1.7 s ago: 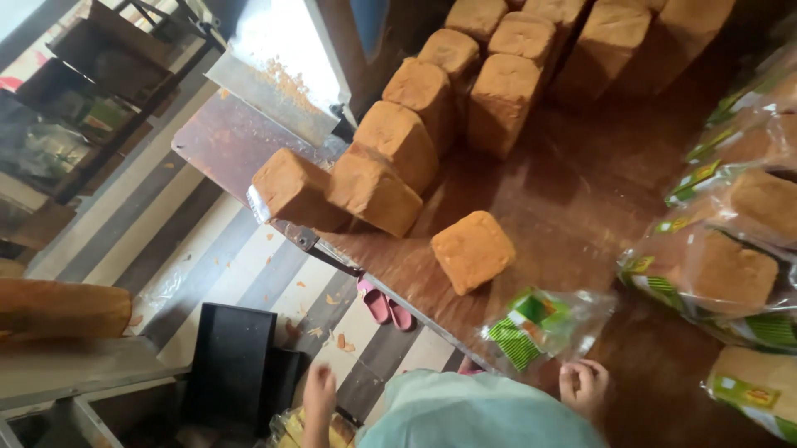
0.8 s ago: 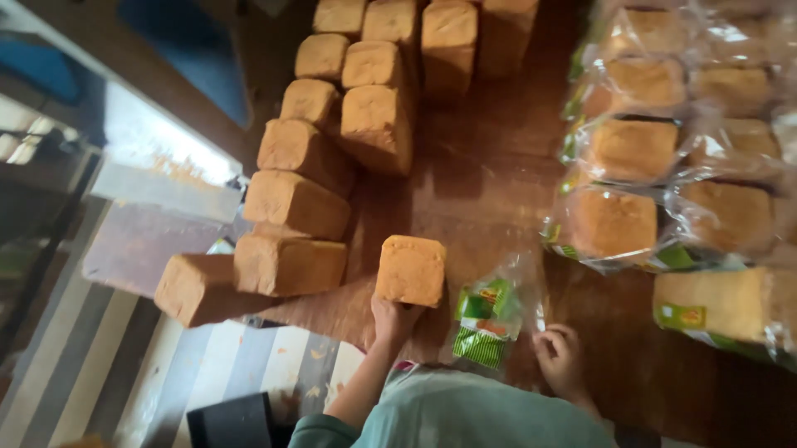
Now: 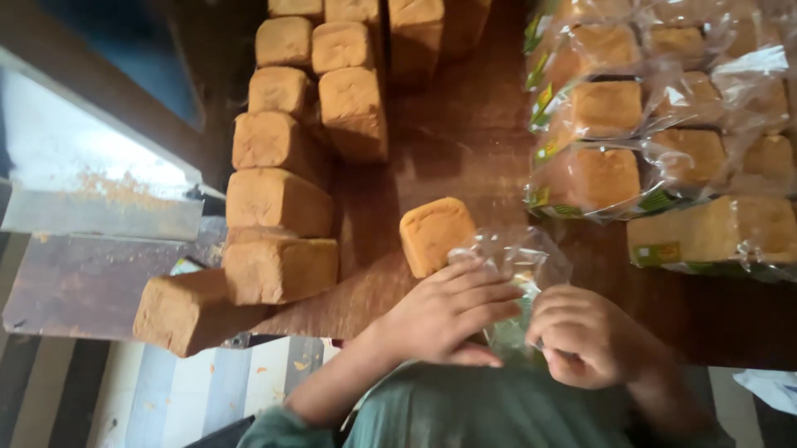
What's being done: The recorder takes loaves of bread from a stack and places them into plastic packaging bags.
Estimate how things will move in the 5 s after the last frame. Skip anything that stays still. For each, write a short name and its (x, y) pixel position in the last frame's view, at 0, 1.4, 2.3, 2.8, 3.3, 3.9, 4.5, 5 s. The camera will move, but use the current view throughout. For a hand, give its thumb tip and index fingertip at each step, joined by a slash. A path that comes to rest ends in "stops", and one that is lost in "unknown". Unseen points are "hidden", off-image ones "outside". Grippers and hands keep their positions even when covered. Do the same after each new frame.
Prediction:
golden bread loaf: (438, 236) (438, 236) (438, 236) (438, 236) (446, 247) (447, 258) (441, 311) (463, 332)
clear bread bag with green print: (517, 284) (461, 271) (454, 262) (445, 263) (434, 261) (438, 266) (435, 314) (458, 333)
left hand: (495, 358)/(502, 301) (402, 227)/(402, 232) (405, 270)/(402, 264) (404, 278)/(403, 275) (409, 286)/(406, 275) (420, 307)/(412, 282) (410, 354)/(407, 318) (416, 341)/(415, 333)
right hand: (552, 347)/(552, 347) (477, 201)/(472, 211) (481, 231)/(466, 227) (480, 256)/(481, 269) (471, 274)/(479, 277) (474, 282)/(480, 280) (470, 327)/(472, 322) (495, 339)/(490, 331)

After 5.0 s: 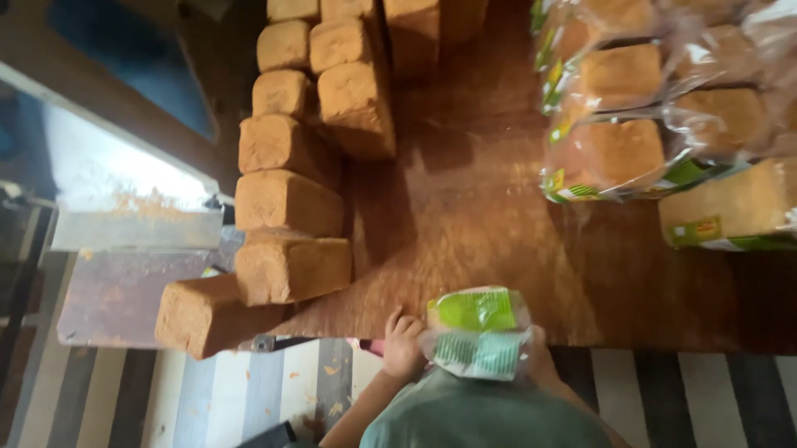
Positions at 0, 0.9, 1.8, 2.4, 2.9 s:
golden bread loaf: (476, 333) (699, 263) (720, 226) (734, 192) (734, 192)
clear bread bag with green print: (477, 333) (687, 263) (708, 232) (719, 199) (719, 199)
left hand: (432, 343)/(431, 335) (625, 233)/(614, 231) (484, 281)/(489, 270) (479, 273)/(481, 268) (471, 279)/(476, 269)
right hand: (521, 338)/(516, 330) (753, 262)/(748, 260) (632, 246)/(692, 238) (630, 252)/(711, 265) (537, 267)/(537, 261)

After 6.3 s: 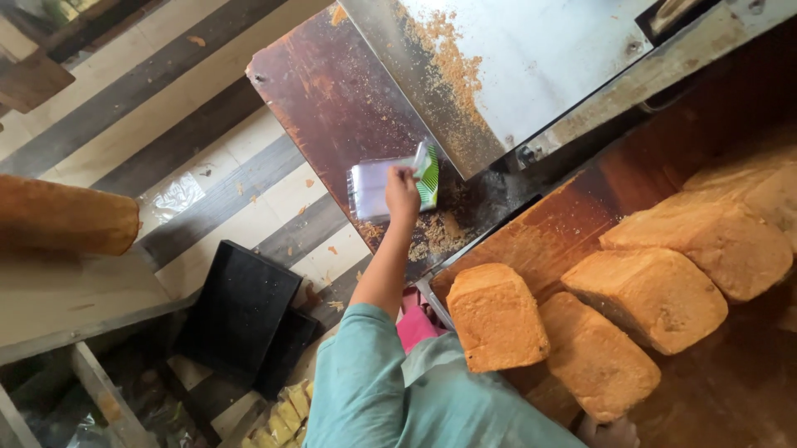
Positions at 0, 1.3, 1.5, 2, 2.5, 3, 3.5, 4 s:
clear bread bag with green print: (398, 183) (665, 429) outside outside outside outside outside outside
left hand: (409, 168)/(408, 169) outside outside outside outside outside outside outside
right hand: (592, 416)/(605, 420) (612, 416)/(615, 411) (670, 443)/(659, 427) outside outside outside outside outside

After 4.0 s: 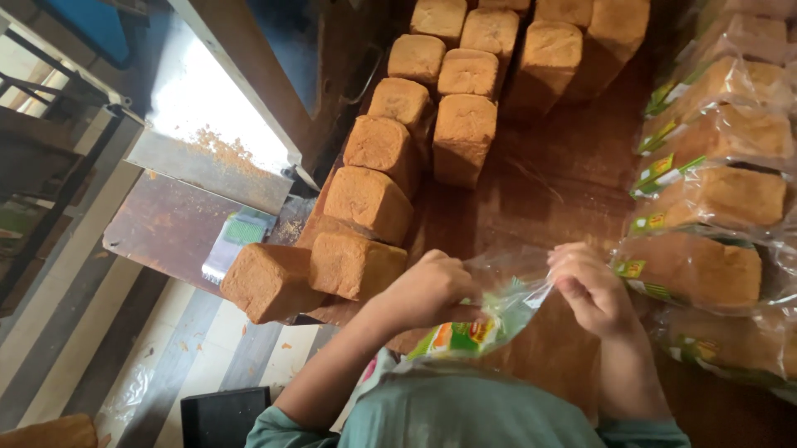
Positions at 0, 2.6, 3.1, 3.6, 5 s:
golden bread loaf: (545, 65) (528, 71) (534, 69) (541, 189) (590, 267)
clear bread bag with green print: (488, 311) hidden hidden (540, 325) (546, 323)
left hand: (480, 320)/(472, 303) (538, 114)/(491, 103) (543, 118)/(501, 96) (534, 219)/(507, 193) (530, 260)/(526, 265)

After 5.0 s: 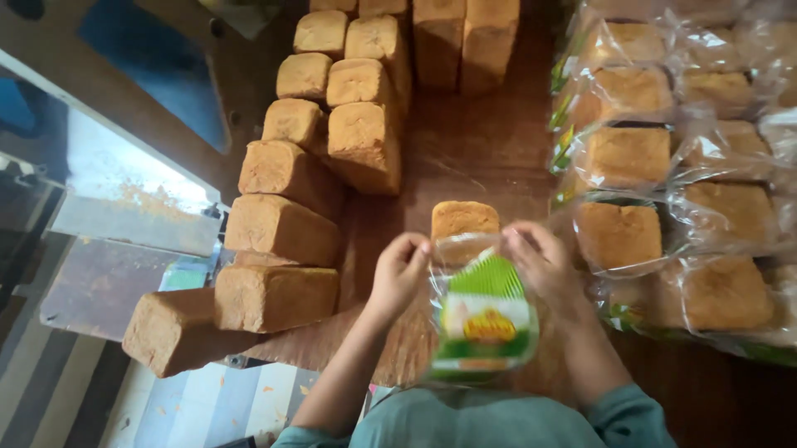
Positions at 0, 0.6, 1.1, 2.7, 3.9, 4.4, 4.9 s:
golden bread loaf: (466, 231) (466, 231) (466, 231) (426, 339) (596, 290) (605, 308) (605, 308)
clear bread bag with green print: (481, 309) (458, 250) (475, 252) (453, 330) (594, 291) (600, 310) (600, 310)
left hand: (434, 248)/(434, 254) (419, 215)/(422, 221) (426, 254)/(422, 251) (386, 378)/(386, 370) (469, 333)/(473, 317) (334, 381)/(329, 381) (318, 361)/(314, 358)
right hand: (513, 239)/(505, 233) (485, 212)/(480, 214) (498, 266)/(498, 248) (438, 428)/(443, 428) (522, 356)/(554, 341) (446, 336)/(447, 316) (486, 332)/(515, 317)

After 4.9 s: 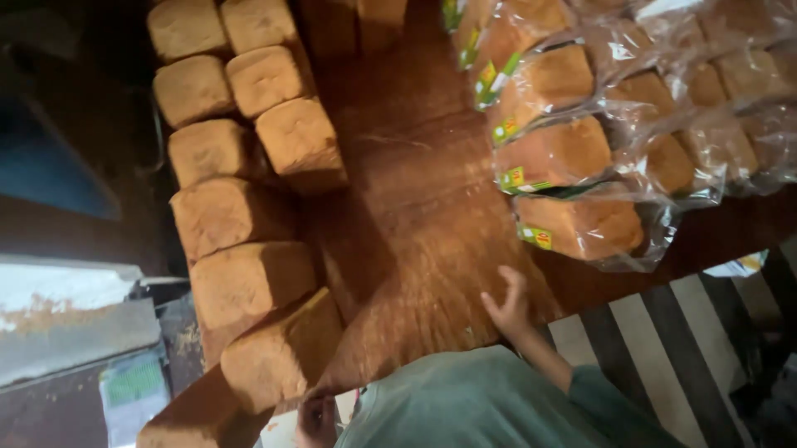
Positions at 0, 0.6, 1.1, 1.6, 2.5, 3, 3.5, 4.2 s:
golden bread loaf: (588, 227) (582, 198) (571, 225) (584, 198) (563, 200) stops
clear bread bag with green print: (592, 228) (582, 200) (571, 226) (580, 201) (559, 202) stops
left hand: (330, 395)/(325, 394) (330, 398)/(325, 401) (334, 399)/(330, 402) (328, 402)/(320, 408) (318, 393)/(313, 402) (327, 389)/(323, 388) (287, 447)/outside (181, 433)/(143, 443)
right hand: (484, 292)/(506, 269) (545, 217)/(587, 211) (541, 241)/(551, 233) (544, 206)/(568, 198) (572, 244)/(669, 236) (432, 313)/(430, 306) (394, 320)/(385, 311) (403, 313)/(395, 299)

